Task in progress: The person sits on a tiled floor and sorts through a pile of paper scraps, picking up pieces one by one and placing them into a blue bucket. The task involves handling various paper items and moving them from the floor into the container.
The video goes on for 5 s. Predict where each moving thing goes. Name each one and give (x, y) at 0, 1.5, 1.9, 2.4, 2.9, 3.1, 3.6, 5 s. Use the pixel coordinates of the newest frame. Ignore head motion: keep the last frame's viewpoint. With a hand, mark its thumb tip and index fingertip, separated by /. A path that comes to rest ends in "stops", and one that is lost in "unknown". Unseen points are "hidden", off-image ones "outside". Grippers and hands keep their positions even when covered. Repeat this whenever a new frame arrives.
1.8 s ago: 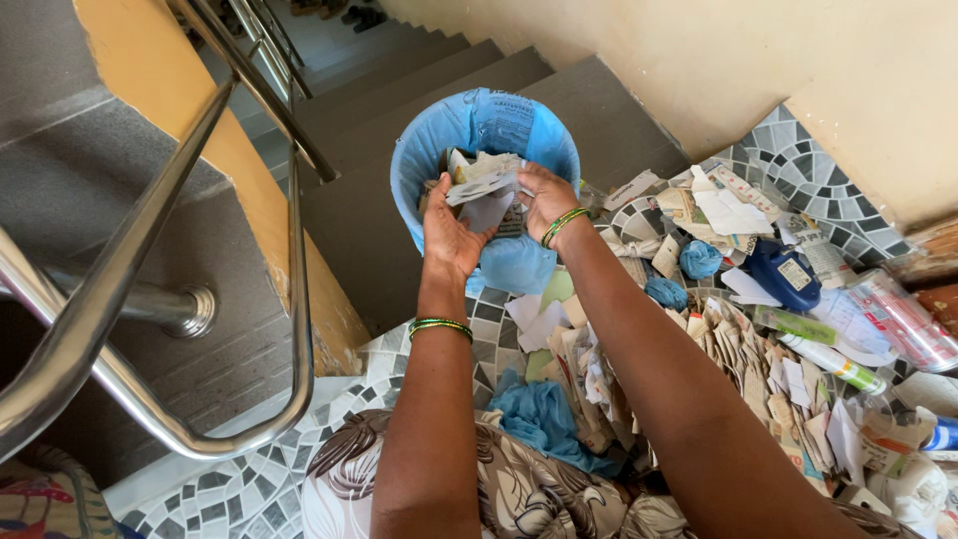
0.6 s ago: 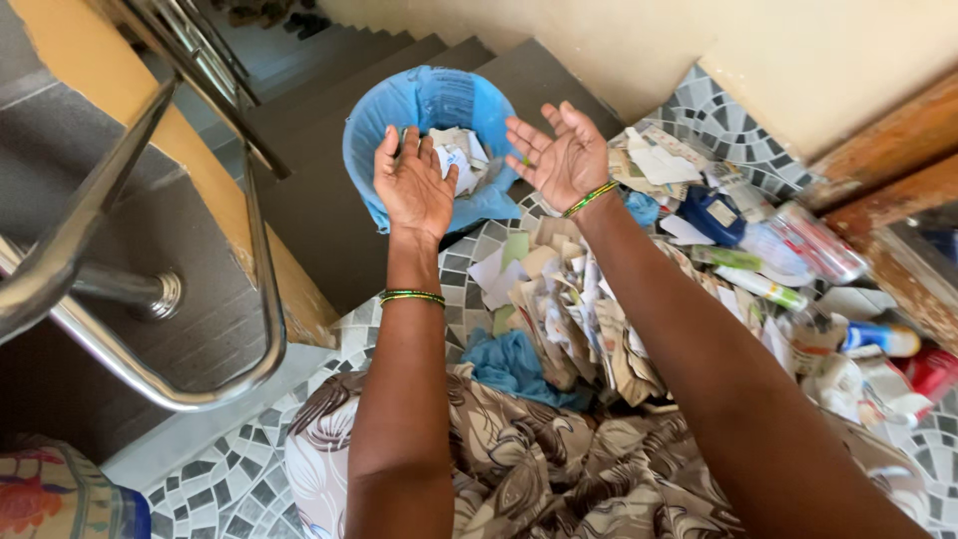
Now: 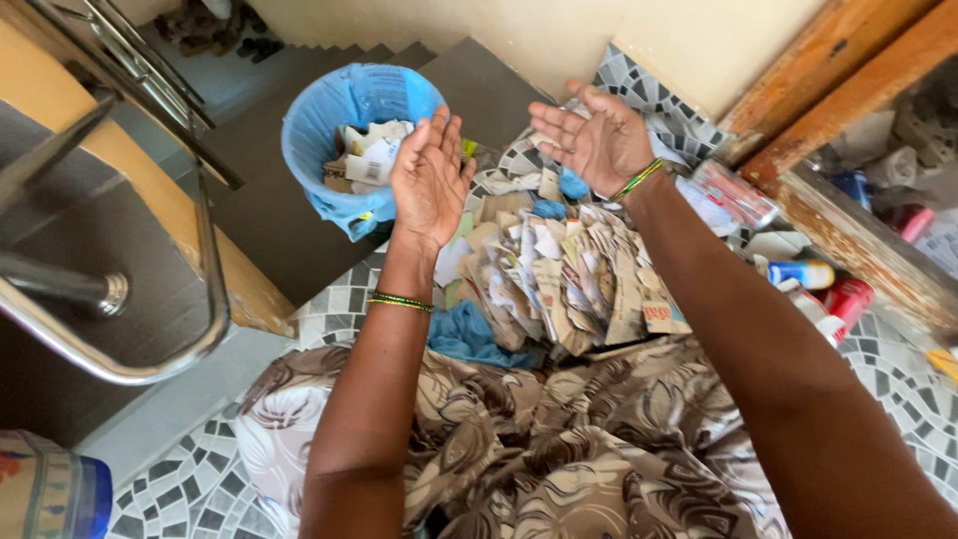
bunch of newspaper pieces: (590, 137) (590, 137) (570, 127) (579, 176) (602, 210) (620, 214) (662, 237) (662, 237)
left hand: (418, 126)/(448, 104) (592, 154)/(562, 100) (593, 173)/(578, 125) (586, 182)/(591, 181) (641, 247)/(635, 235) (665, 269)/(664, 237) (634, 246)/(629, 205) (640, 213)/(626, 186)
right hand: (592, 94)/(568, 85) (629, 181)/(636, 163) (621, 186)/(625, 170) (629, 189)/(635, 173) (643, 185)/(652, 177) (639, 192)/(648, 181) (627, 201)/(635, 206) (692, 202)/(692, 185)

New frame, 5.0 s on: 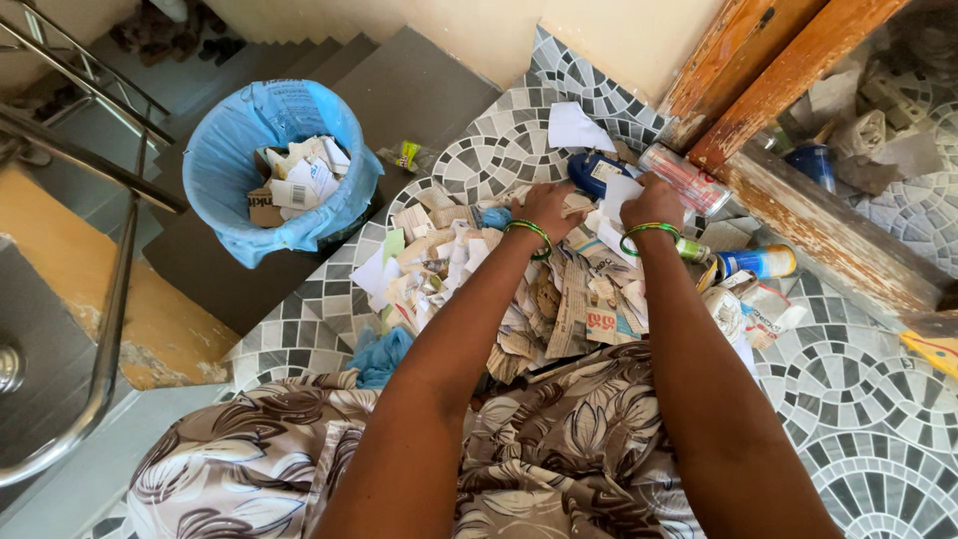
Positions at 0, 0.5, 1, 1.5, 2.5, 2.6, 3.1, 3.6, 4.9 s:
white rectangular paper: (620, 199) (587, 188) (502, 185) (372, 171) (309, 166) (317, 169) stops
left hand: (584, 218)/(569, 188) (566, 190)/(551, 170) (478, 188)/(477, 185) (357, 183)/(358, 183) (305, 179)/(278, 170) (309, 177)/(271, 171) (312, 170)/(265, 156) (447, 188)/(423, 148) (563, 177)/(576, 152)
right hand: (637, 203)/(637, 183) (591, 197)/(596, 181) (560, 197)/(561, 192) (398, 189)/(410, 159) (329, 177)/(338, 156) (333, 178)/(341, 158) (368, 168)/(370, 152) (524, 138)/(525, 129) (584, 167)/(590, 153)

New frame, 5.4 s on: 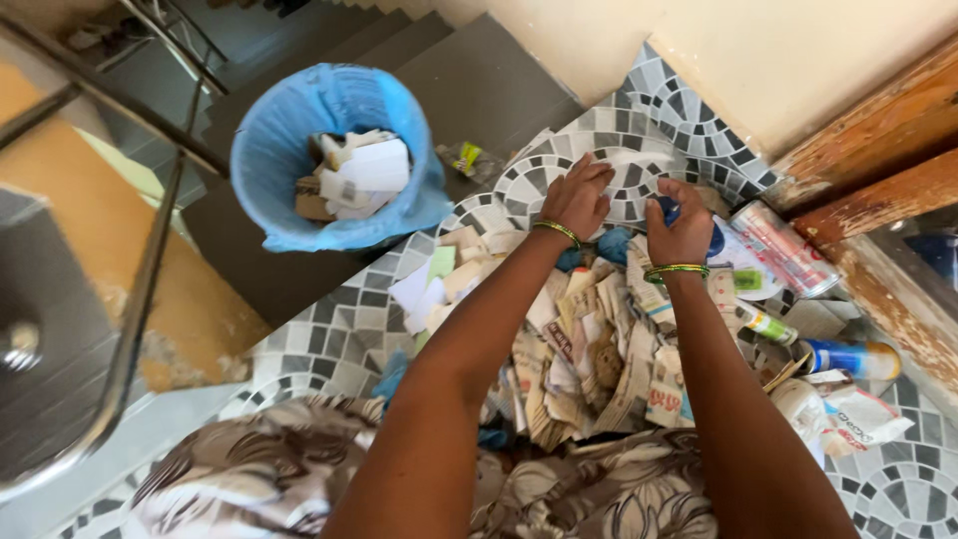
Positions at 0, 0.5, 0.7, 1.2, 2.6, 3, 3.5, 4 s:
torn white paper with printed stripes: (629, 160) (559, 182) (510, 182) (379, 200) (304, 165) (312, 192) stops
left hand: (601, 199)/(612, 173) (536, 206)/(543, 195) (484, 211)/(491, 201) (375, 215)/(377, 203) (351, 187)/(327, 152) (331, 176)/(308, 140) (433, 231)/(431, 227) (463, 267)/(447, 256)
right hand: (652, 202)/(662, 188) (584, 231)/(599, 201) (549, 238)/(562, 205) (453, 223)/(457, 201) (387, 182)/(392, 159) (405, 174)/(406, 155) (459, 199)/(453, 193) (475, 246)/(477, 235)

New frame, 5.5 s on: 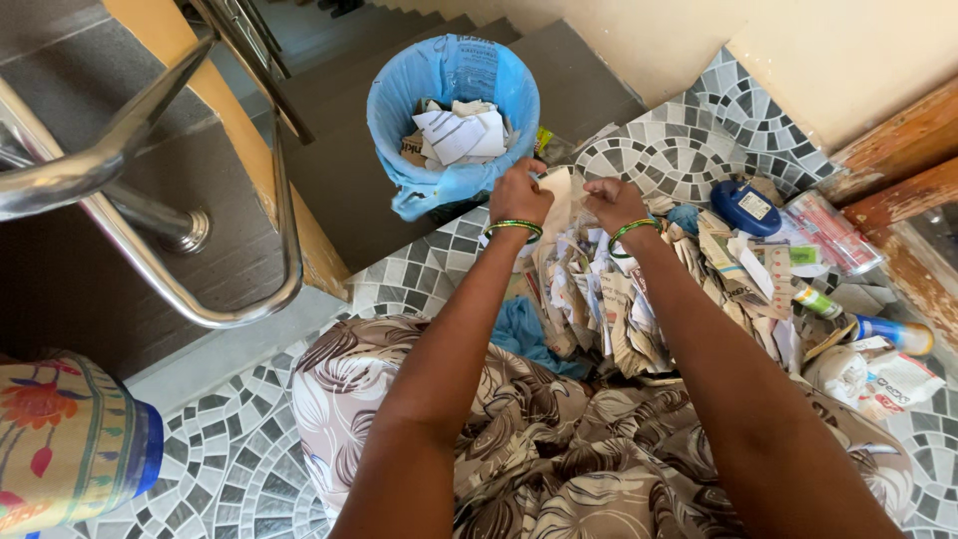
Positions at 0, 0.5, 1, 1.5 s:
long off-white receipt: (555, 204) (536, 178) (525, 145) (485, 111)
left hand: (545, 192)/(540, 172) (524, 154)/(516, 132) (483, 120)/(475, 95) (413, 109)/(402, 95)
right hand: (586, 200)/(586, 188) (580, 193)/(577, 178) (570, 183)/(571, 172) (570, 142)/(569, 133)

